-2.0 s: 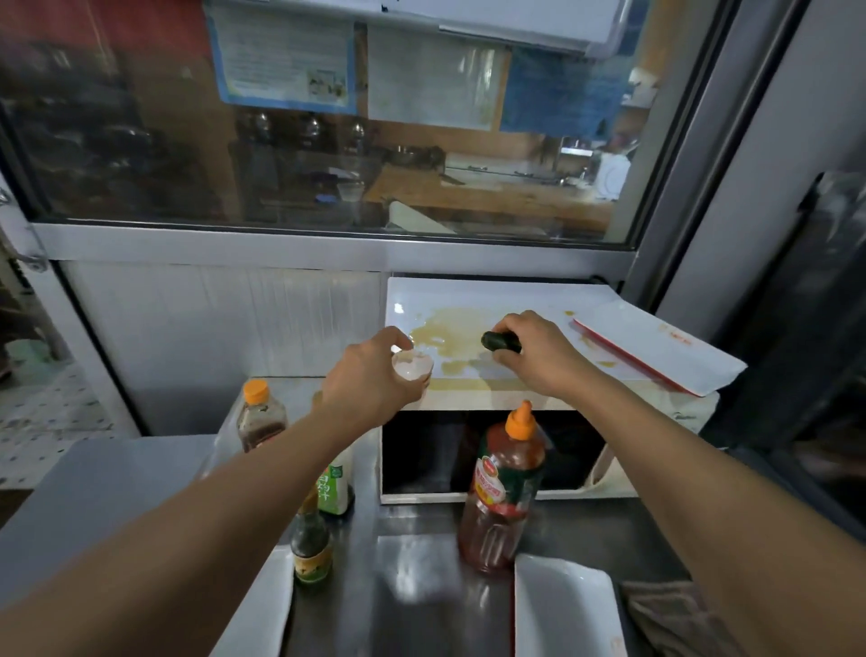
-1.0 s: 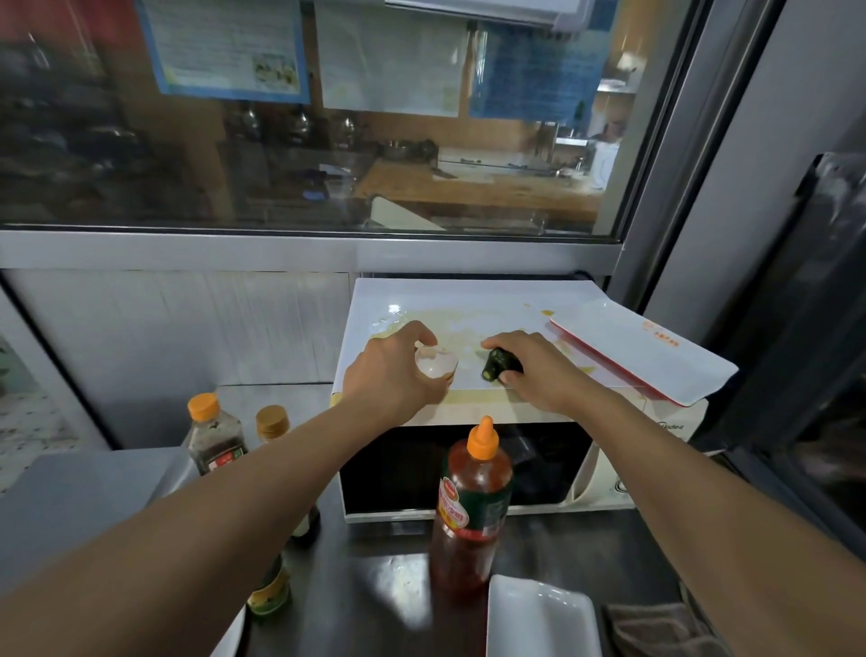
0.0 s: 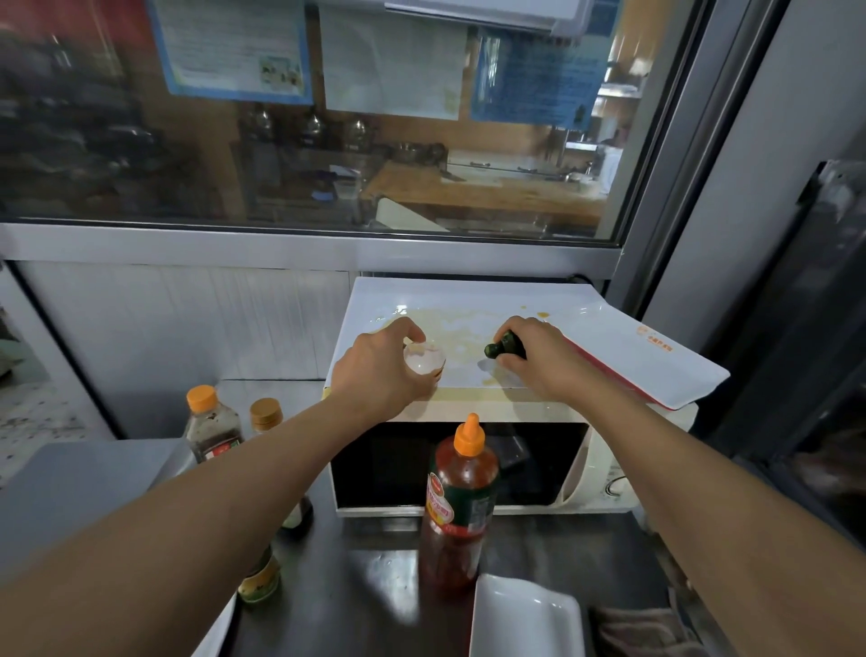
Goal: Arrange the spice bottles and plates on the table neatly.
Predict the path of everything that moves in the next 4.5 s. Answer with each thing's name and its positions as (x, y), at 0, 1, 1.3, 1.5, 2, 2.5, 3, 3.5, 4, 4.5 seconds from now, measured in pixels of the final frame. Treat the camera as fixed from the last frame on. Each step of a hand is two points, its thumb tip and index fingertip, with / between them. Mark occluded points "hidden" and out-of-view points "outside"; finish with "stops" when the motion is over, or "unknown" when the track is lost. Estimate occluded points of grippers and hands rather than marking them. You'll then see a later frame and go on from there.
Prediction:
broken eggshell: (424, 359) (375, 569) outside outside hidden hidden hidden hidden hidden hidden
dark green cucumber end: (506, 347) (552, 578) outside hidden hidden hidden hidden hidden hidden hidden
left hand: (445, 366)/(421, 338) (392, 611)/(389, 532) outside outside unknown
right hand: (500, 351)/(497, 340) (523, 582)/(548, 537) outside unknown

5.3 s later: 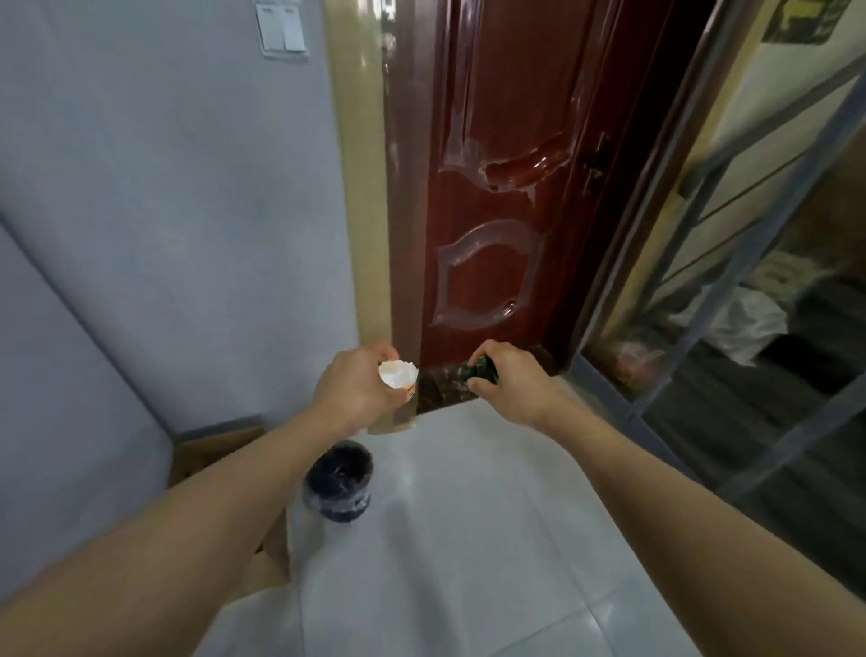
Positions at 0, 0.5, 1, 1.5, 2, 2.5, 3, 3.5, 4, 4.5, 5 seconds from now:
broken eggshell: (398, 374) (385, 338) (324, 343) (318, 351) (333, 406) (338, 467) (336, 477) (337, 476) (350, 468) stops
dark green cucumber end: (480, 370) (442, 311) (368, 314) (333, 327) (340, 382) (344, 450) (343, 468) hidden hidden hidden hidden
left hand: (413, 393)/(401, 367) (400, 345)/(381, 330) (339, 339)/(318, 338) (330, 346)/(307, 353) (341, 398)/(322, 410) (345, 461)/(330, 471) (340, 472)/(326, 482) (342, 473)/(328, 480) (348, 472)/(325, 475) (332, 430)/(309, 436) (329, 390)/(298, 395)
right hand: (468, 375)/(472, 361) (436, 317)/(435, 311) (363, 318)/(363, 315) (333, 330)/(327, 330) (340, 387)/(336, 385) (346, 453)/(340, 450) (347, 473)/(335, 468) (349, 466)/(332, 461) (354, 453)/(336, 447) (346, 407)/(323, 403) (341, 355)/(308, 356)

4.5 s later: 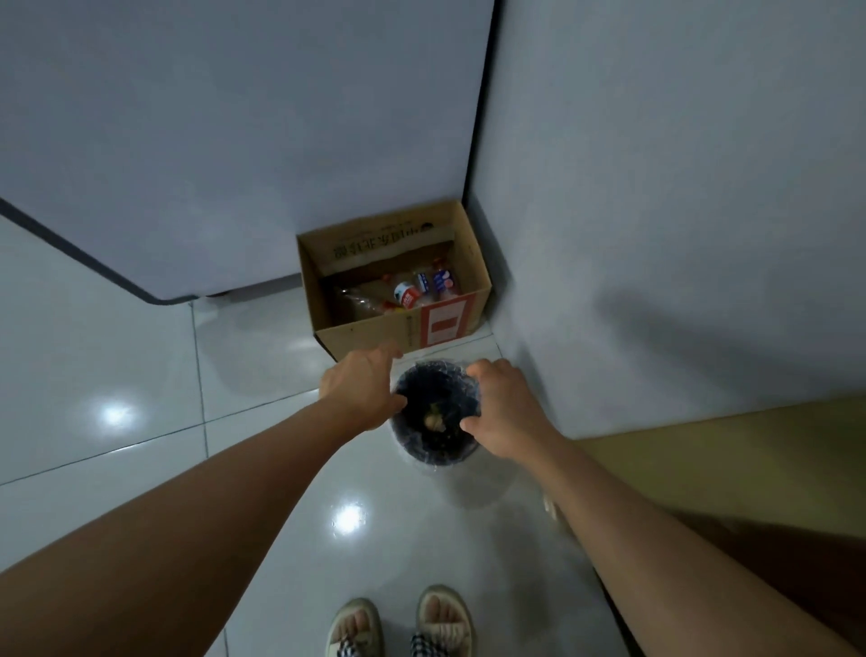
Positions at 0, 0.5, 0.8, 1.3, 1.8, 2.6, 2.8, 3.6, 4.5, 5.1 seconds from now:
left hand: (408, 392)/(399, 350) (286, 370)/(279, 281) outside unknown
right hand: (459, 414)/(467, 364) (444, 389)/(432, 276) (191, 269)/(163, 42) unknown

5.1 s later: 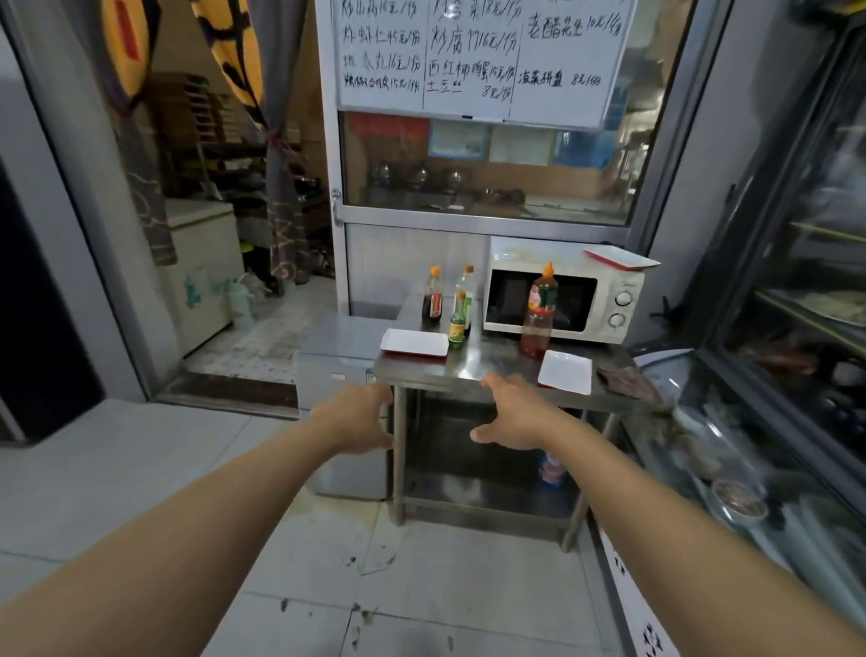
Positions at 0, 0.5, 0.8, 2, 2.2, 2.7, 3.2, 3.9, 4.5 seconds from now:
green-label sauce bottle with brown cap: (464, 297) (464, 297) (464, 297) (464, 297) (464, 297) (464, 297) (463, 296) (468, 276) (463, 265)
small green bottle with yellow label: (457, 322) (457, 322) (457, 322) (457, 322) (457, 322) (457, 322) (457, 319) (463, 305) (463, 287)
left hand: (398, 441)/(396, 402) (384, 351)/(383, 327) (377, 315)/(381, 296) (421, 283)/(424, 271) (425, 282)/(430, 274) (441, 295)/(450, 282) (462, 297)/(467, 285) (469, 276)/(470, 265) (464, 263)/(466, 253)
right hand: (469, 432)/(480, 378) (430, 337)/(442, 308) (416, 309)/(432, 292) (454, 283)/(470, 274) (453, 287)/(472, 282) (452, 302)/(468, 301) (455, 309)/(459, 306) (461, 292)/(466, 292) (463, 276)/(466, 274)

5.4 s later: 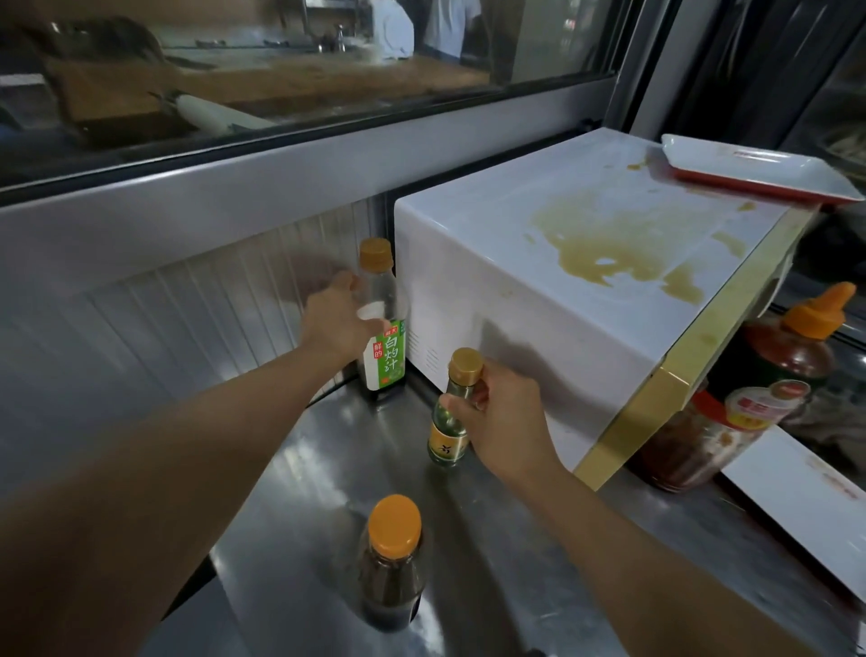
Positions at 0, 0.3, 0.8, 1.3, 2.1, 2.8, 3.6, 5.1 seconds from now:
small green bottle with yellow label: (452, 413) (455, 417) (457, 419) (463, 425) (474, 469) (433, 412) (403, 406) (286, 398)
dark sauce bottle with orange cap and red label: (392, 566) (392, 566) (392, 566) (392, 566) (395, 570) (329, 411) (329, 365) (327, 356)
left hand: (389, 323)/(357, 294) (387, 318)/(359, 286) (384, 326)/(348, 280) (378, 383)/(344, 359) (429, 536)/(392, 500) (337, 380)/(320, 366) (327, 333)/(318, 303) (220, 441)/(227, 400)
right hand: (442, 392)/(461, 389) (447, 399)/(469, 401) (448, 402)/(471, 404) (453, 404)/(473, 399) (465, 449)/(493, 451) (423, 390)/(444, 390) (389, 386)/(403, 376) (261, 379)/(287, 367)

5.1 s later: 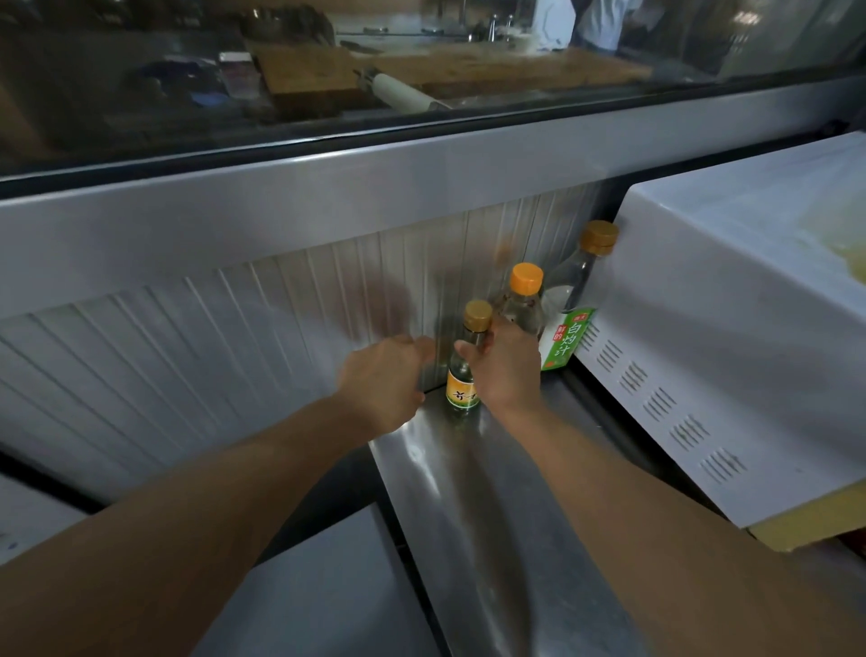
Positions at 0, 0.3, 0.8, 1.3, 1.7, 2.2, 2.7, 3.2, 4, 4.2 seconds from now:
left hand: (419, 387)/(426, 352) (419, 389)/(430, 353) (470, 395)/(489, 352) (672, 479)/(703, 404) outside outside outside outside outside outside
right hand: (458, 339)/(480, 333) (455, 349)/(479, 326) (518, 432)/(538, 365) (807, 557)/(852, 418) outside outside outside outside outside outside

